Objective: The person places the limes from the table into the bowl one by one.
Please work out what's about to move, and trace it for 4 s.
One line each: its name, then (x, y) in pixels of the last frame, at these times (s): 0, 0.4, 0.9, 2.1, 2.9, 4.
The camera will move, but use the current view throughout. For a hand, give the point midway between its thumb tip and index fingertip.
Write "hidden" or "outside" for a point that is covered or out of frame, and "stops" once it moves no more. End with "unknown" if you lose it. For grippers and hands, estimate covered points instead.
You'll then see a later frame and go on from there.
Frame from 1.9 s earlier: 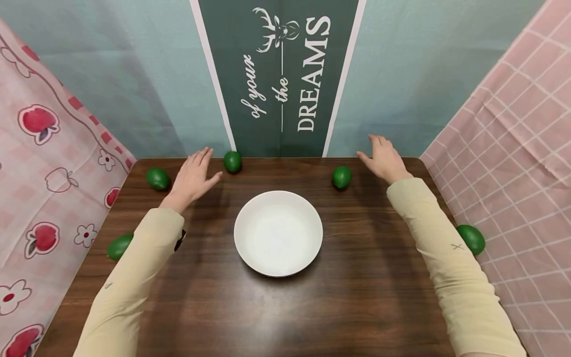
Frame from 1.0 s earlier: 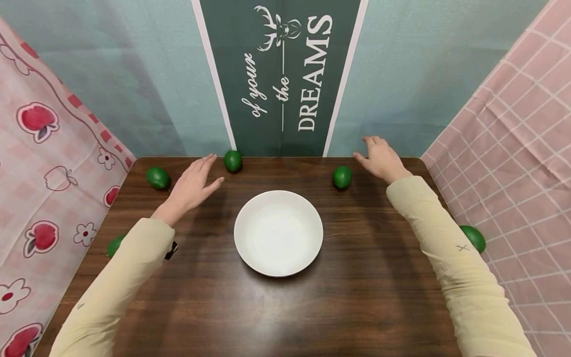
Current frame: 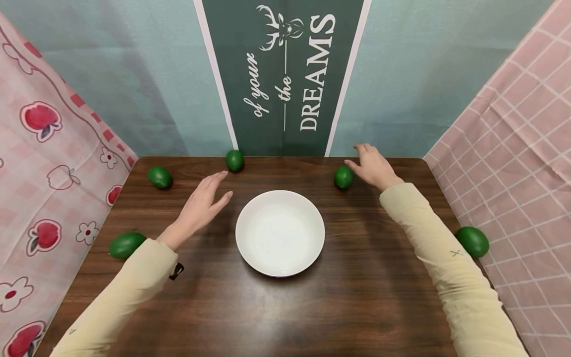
left hand: (233, 183) (236, 189) (242, 197) (251, 212) (253, 217) unknown
right hand: (358, 154) (355, 157) (354, 160) (352, 166) (350, 169) (347, 169)

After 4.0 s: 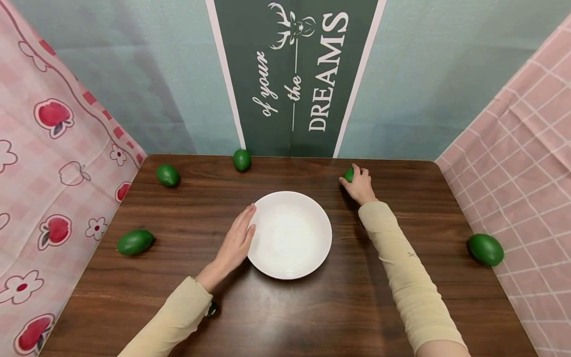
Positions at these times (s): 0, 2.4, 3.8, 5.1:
green lime: (352, 178) (358, 165) (348, 167) (336, 175)
right hand: (356, 170) (360, 160) (349, 163) (335, 173)

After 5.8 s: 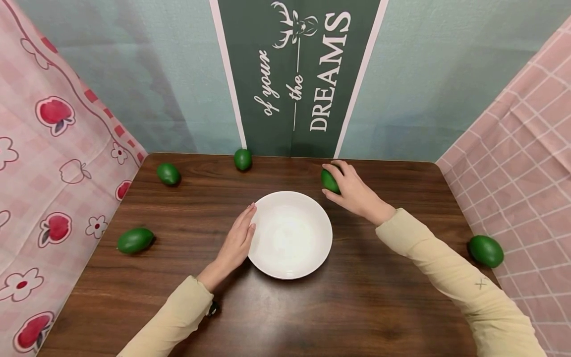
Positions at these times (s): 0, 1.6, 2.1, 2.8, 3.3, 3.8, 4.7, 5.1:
green lime: (331, 180) (315, 181) (311, 189) (309, 198) (305, 205) (289, 233) stops
right hand: (330, 180) (313, 192) (310, 200) (305, 209) (304, 215) (305, 214) (314, 212) (322, 212)

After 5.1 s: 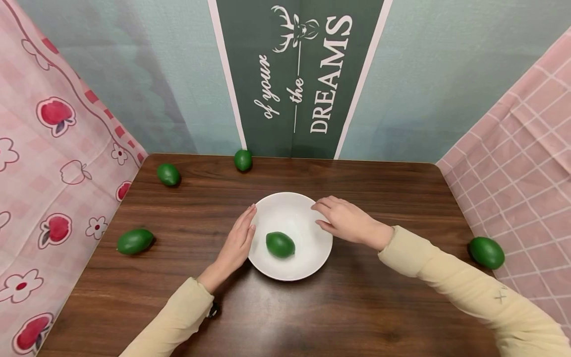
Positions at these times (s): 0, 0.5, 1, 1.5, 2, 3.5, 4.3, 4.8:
right hand: (321, 216) (331, 219) (339, 221) (348, 219) (359, 218) (389, 214) (409, 213) (420, 211)

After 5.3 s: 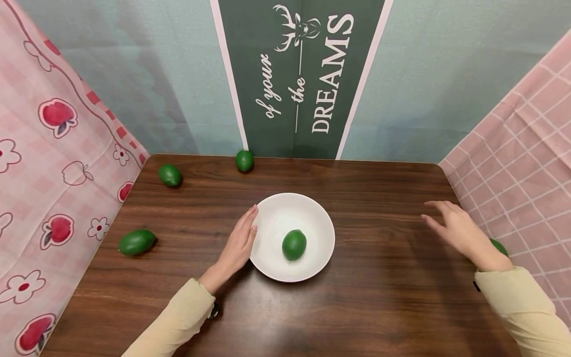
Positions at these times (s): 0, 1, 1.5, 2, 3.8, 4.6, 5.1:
green lime: (495, 250) (495, 250) (495, 250) (495, 250) (495, 250) (484, 253) (484, 253)
right hand: (434, 210) (462, 211) (471, 214) (481, 220) (492, 238) (487, 242) (487, 242)

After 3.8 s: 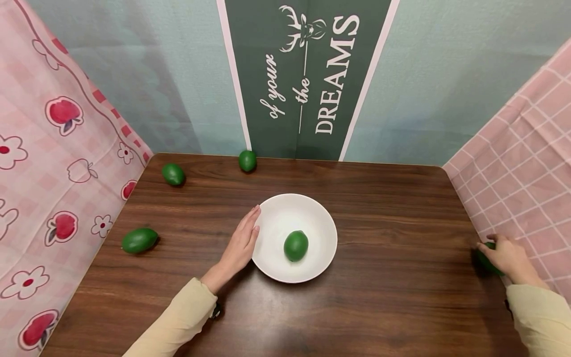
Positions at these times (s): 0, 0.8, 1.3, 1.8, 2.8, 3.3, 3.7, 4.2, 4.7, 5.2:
green lime: (492, 258) (489, 256) (489, 256) (491, 253) (484, 236) (476, 228) (470, 221) (465, 215) (459, 210) (448, 205)
right hand: (497, 242) (492, 246) (491, 245) (491, 242) (484, 226) (476, 218) (471, 213) (466, 207) (459, 202) (449, 197)

